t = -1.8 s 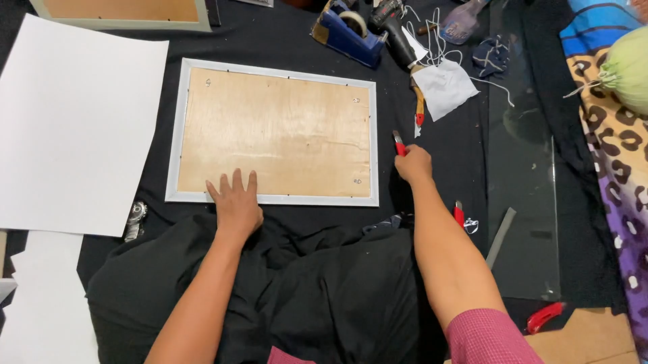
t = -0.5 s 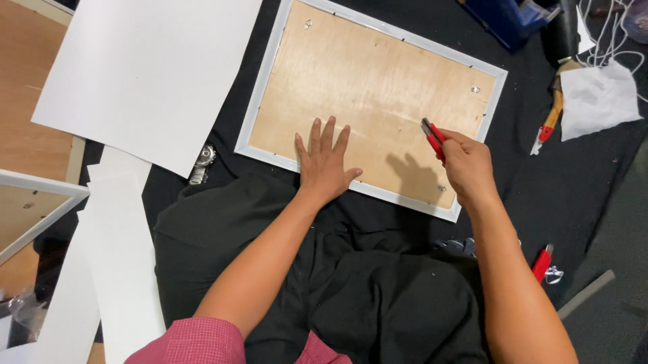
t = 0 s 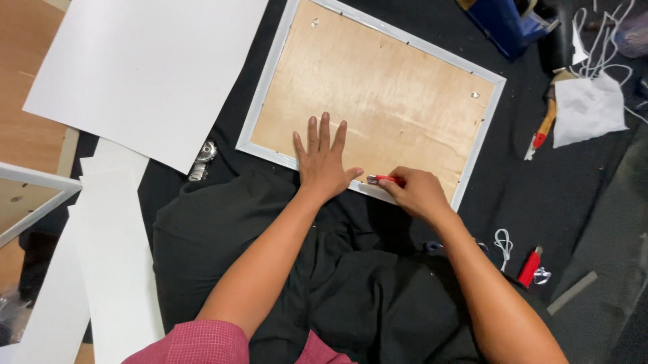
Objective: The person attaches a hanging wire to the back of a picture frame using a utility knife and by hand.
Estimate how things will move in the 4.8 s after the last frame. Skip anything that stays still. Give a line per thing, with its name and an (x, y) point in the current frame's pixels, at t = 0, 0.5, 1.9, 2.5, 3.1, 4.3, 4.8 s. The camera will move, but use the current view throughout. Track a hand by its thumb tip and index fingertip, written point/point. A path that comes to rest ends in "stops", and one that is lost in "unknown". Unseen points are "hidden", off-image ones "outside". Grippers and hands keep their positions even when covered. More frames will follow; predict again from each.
red utility knife: (387, 181) (383, 184) (358, 192) (293, 157) (295, 153) (476, 176) (428, 155)
white picture frame with plywood back: (373, 109) (373, 109) (373, 109) (365, 108) (369, 103) (362, 106) (357, 107)
left hand: (362, 171)/(342, 123) (362, 169)/(342, 122) (260, 130)/(232, 120) (258, 134)/(246, 137) (252, 123)/(257, 128) (277, 140)/(235, 123) (355, 184)/(336, 134)
right hand: (383, 181)/(389, 180) (372, 184)/(383, 185) (352, 195)/(355, 196) (282, 159)/(297, 160) (287, 154)/(300, 155) (469, 190)/(464, 188) (416, 164)/(429, 152)

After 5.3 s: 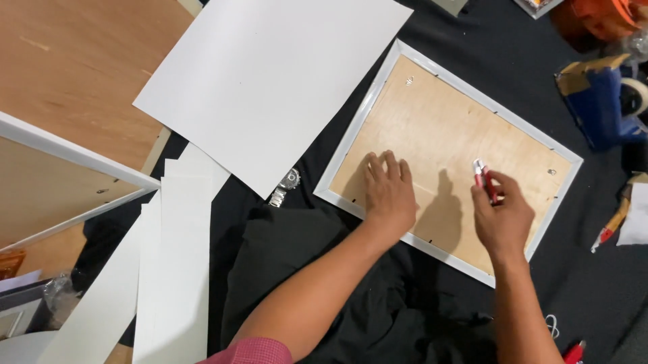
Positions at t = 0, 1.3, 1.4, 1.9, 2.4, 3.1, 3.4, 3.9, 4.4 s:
red utility knife: (487, 183) (360, 161) (362, 162) (415, 102) (396, 86) (410, 89) (455, 82) (442, 88) (452, 117)
left hand: (418, 206)/(401, 160) (426, 234)/(410, 196) (425, 233)/(411, 199) (426, 173)/(401, 127) (422, 175)/(397, 130) (426, 183)/(407, 127) (421, 181)/(409, 135) (421, 183)/(408, 134) (422, 187)/(410, 135)
right hand: (476, 185)/(487, 175) (367, 169)/(361, 158) (373, 170)/(367, 160) (415, 108)/(414, 91) (401, 93)/(396, 80) (412, 95)/(409, 82) (461, 81)/(456, 78) (447, 98)/(445, 88) (450, 128)/(457, 111)

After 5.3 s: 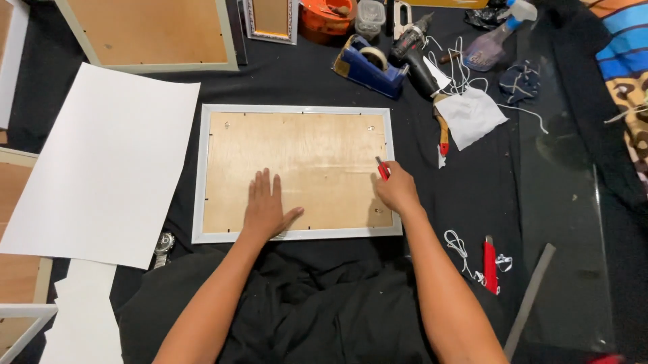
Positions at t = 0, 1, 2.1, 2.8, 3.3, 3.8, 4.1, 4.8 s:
red utility knife: (384, 171) (328, 125) (317, 123) (374, 115) (376, 122) (398, 163) stops
left hand: (305, 210)/(277, 179) (337, 163)/(312, 134) (335, 164)/(311, 133) (337, 164)/(323, 138) (337, 165)/(323, 139) (337, 165)/(328, 142) (353, 162)/(338, 140) (374, 196)/(377, 150)
right hand: (378, 182)/(383, 166) (332, 128)/(324, 119) (322, 137)/(311, 123) (370, 119)/(370, 113) (377, 136)/(368, 125) (399, 157)/(398, 150) stops

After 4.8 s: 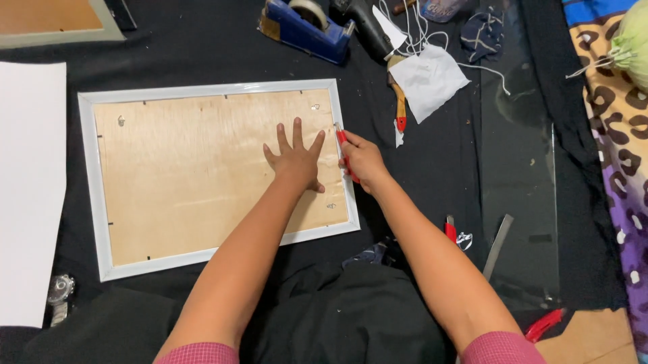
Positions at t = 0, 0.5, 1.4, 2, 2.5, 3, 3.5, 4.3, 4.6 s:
red utility knife: (345, 152) (337, 143) (373, 212) (354, 223) (399, 175) (399, 184) (401, 171) (377, 182) (365, 170)
left hand: (322, 193)/(320, 136) (319, 193)/(319, 136) (330, 189)/(316, 132) (330, 189)/(317, 132) (341, 192)/(317, 133) (339, 194)/(316, 133) (330, 229)/(303, 189) (331, 221)/(291, 176) (228, 238)/(187, 206)
right hand: (343, 144)/(342, 134) (337, 147)/(336, 133) (365, 205)/(363, 189) (345, 211)/(344, 196) (390, 165)/(402, 139) (405, 146)/(399, 141) (408, 135)/(405, 140) (374, 148)/(376, 145) (347, 158)/(348, 153)

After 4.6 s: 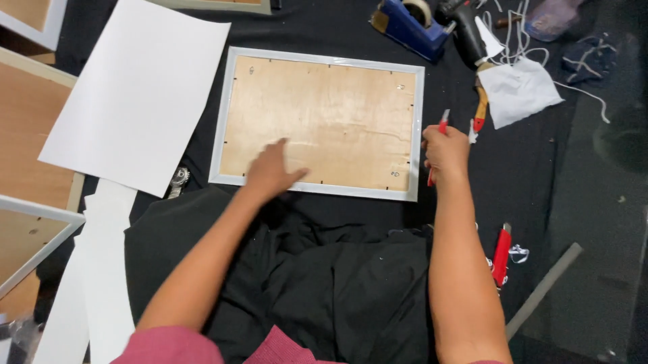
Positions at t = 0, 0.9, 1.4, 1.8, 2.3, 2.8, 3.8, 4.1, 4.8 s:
red utility knife: (439, 144) (435, 183) stops
white hanging string: (489, 265) (489, 265) (457, 225) (419, 129) (370, 104) (314, 92) (307, 100) (308, 102) (286, 74)
left hand: (308, 172)/(285, 140) (250, 165)/(214, 160) (255, 170)/(217, 156) (258, 145)/(213, 131) (274, 130)/(244, 105) (336, 155)/(335, 151) (327, 152)/(325, 151) (302, 140)/(303, 139) (260, 119)/(260, 125)
right hand: (425, 133)/(427, 130) (479, 209)/(479, 216) (469, 235)/(470, 235) (436, 146)/(433, 147) (399, 132)/(398, 131) (336, 134)/(351, 134) (334, 143)/(332, 148) (374, 137)/(369, 143) (404, 107)/(404, 109)

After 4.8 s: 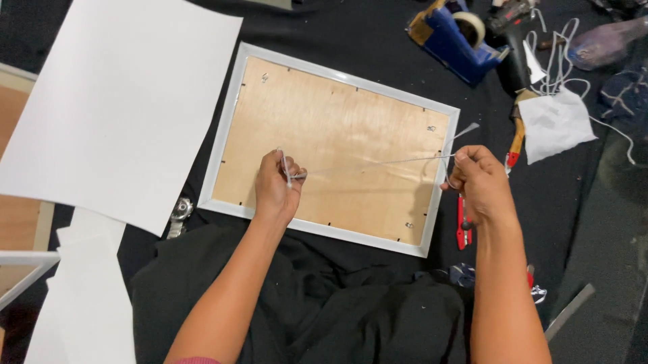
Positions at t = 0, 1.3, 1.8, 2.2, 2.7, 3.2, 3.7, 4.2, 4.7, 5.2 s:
white hanging string: (373, 165) (371, 177) (361, 188) (341, 153) (348, 189) (403, 193) (414, 190) (366, 201) (372, 208) (433, 227)
left hand: (281, 152)/(281, 160) (342, 171)/(354, 170) (339, 168)/(353, 164) (230, 123)/(236, 121) (332, 167)/(344, 168) (333, 177)/(340, 180) (322, 175)/(331, 175) (378, 208)/(383, 198) (374, 203)/(373, 203) (381, 255)/(377, 229)
right hand: (457, 154)/(456, 157) (383, 176)/(380, 176) (361, 196)/(358, 193) (436, 167)/(436, 169) (378, 180)/(338, 217) (496, 154)/(485, 156) (526, 146)/(514, 148) (373, 206)/(372, 215) (369, 204)/(374, 217) (460, 202)/(457, 201)

